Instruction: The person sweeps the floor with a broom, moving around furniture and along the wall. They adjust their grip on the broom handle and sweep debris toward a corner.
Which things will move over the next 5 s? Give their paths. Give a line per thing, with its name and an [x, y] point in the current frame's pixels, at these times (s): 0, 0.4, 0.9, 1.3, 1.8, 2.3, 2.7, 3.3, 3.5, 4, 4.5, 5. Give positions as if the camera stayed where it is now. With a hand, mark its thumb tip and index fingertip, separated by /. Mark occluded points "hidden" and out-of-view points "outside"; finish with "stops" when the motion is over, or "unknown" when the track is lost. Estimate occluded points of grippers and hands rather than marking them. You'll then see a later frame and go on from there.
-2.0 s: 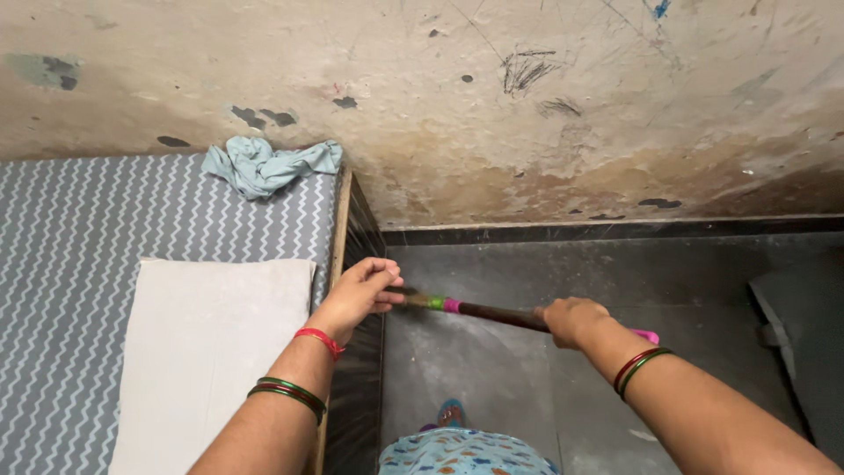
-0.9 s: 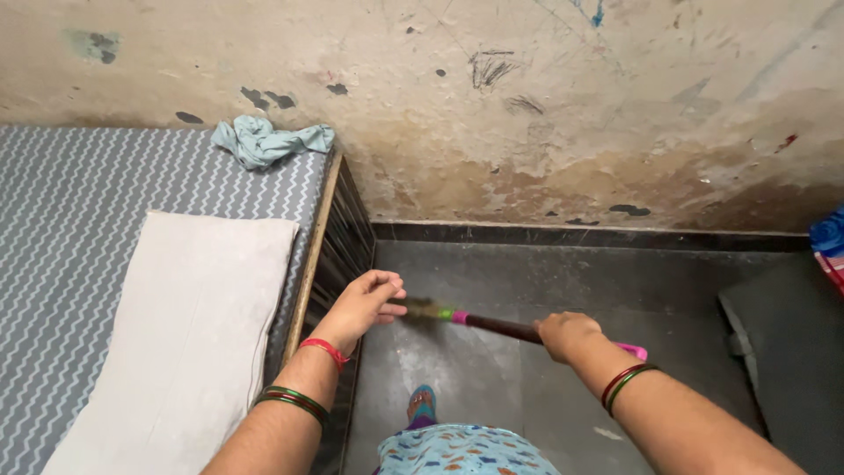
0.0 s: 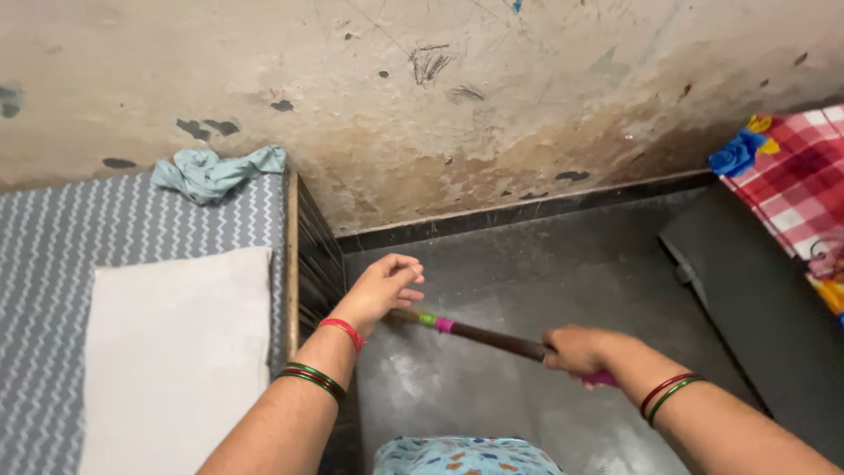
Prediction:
grass broom with brown and pink handle: [485, 336] [458, 363] [444, 357] [447, 364] [458, 359] [487, 367] [389, 398] [467, 399] [425, 405] [467, 411] [413, 398] [481, 405]
left hand: [415, 268]/[418, 266] [373, 266]/[379, 266] [365, 266]/[374, 266] [357, 265]/[368, 266] [369, 269]/[379, 271] [371, 271]/[380, 271] [384, 279]/[392, 278] [385, 278]/[394, 278] [394, 284]/[402, 284] [381, 280]/[389, 280] stops
right hand: [545, 361]/[549, 358] [505, 400]/[510, 399] [491, 427]/[497, 409] [477, 423]/[485, 413] [485, 424]/[494, 418] [509, 431]/[518, 426] [439, 458]/[442, 444] outside/[516, 460] outside/[486, 460] outside/[521, 474] [463, 461]/[470, 450] outside

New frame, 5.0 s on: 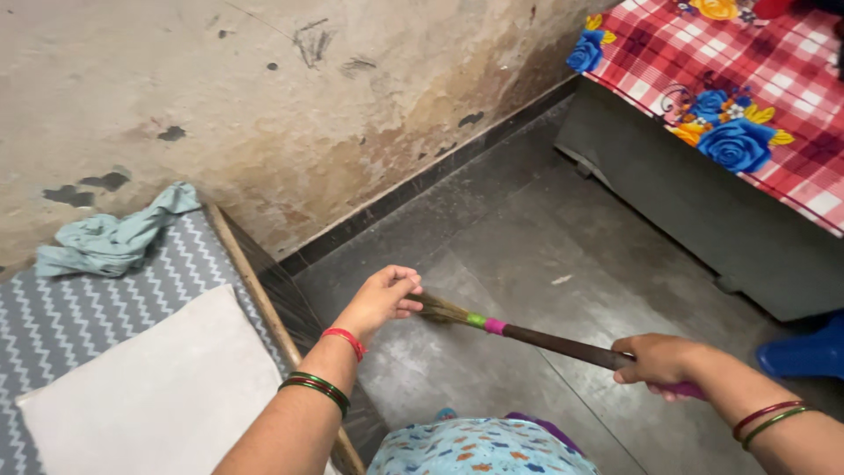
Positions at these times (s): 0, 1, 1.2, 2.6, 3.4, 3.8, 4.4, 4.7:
grass broom with brown and pink handle: [541, 340] [584, 377] [572, 393] [432, 327] [307, 325] [331, 345] [356, 349] [328, 309]
left hand: [414, 278]/[416, 278] [466, 307]/[464, 306] [470, 313]/[468, 311] [399, 391]/[392, 377] [273, 355]/[271, 353] [295, 370]/[297, 359] [255, 367]/[307, 345] [254, 348]/[275, 331]
right hand: [615, 380]/[611, 370] [673, 423]/[657, 401] [666, 429]/[646, 402] [482, 426]/[468, 396] [531, 348]/[531, 338] [531, 351]/[531, 340] [536, 346]/[536, 339] [537, 352]/[536, 344]

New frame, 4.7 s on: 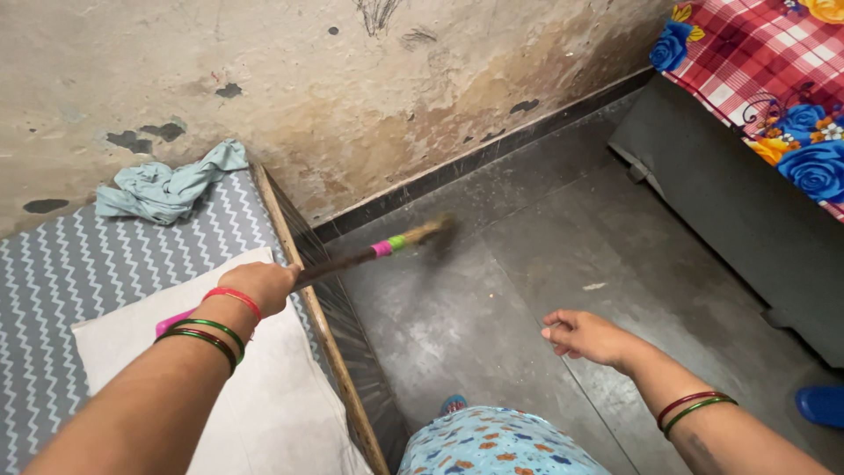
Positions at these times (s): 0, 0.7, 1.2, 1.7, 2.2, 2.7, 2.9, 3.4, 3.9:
grass broom with brown and pink handle: [346, 263] [395, 334] [372, 258] [420, 317] [416, 247] [447, 289] [454, 319] [447, 254] [493, 297]
left hand: [271, 289]/[293, 277] [323, 339]/[342, 325] [311, 281]/[330, 264] [358, 309]/[375, 304] [357, 262]/[372, 251] [392, 292]/[411, 284] [390, 299]/[415, 296] [400, 264]/[411, 257] [444, 294]/[457, 290]
right hand: [546, 333]/[546, 326] [548, 334]/[547, 329] [562, 337]/[559, 333] [566, 336]/[563, 333] [582, 341]/[577, 339] [598, 334]/[591, 333] [607, 325]/[599, 324] [613, 328]/[602, 327] [621, 340]/[610, 339]

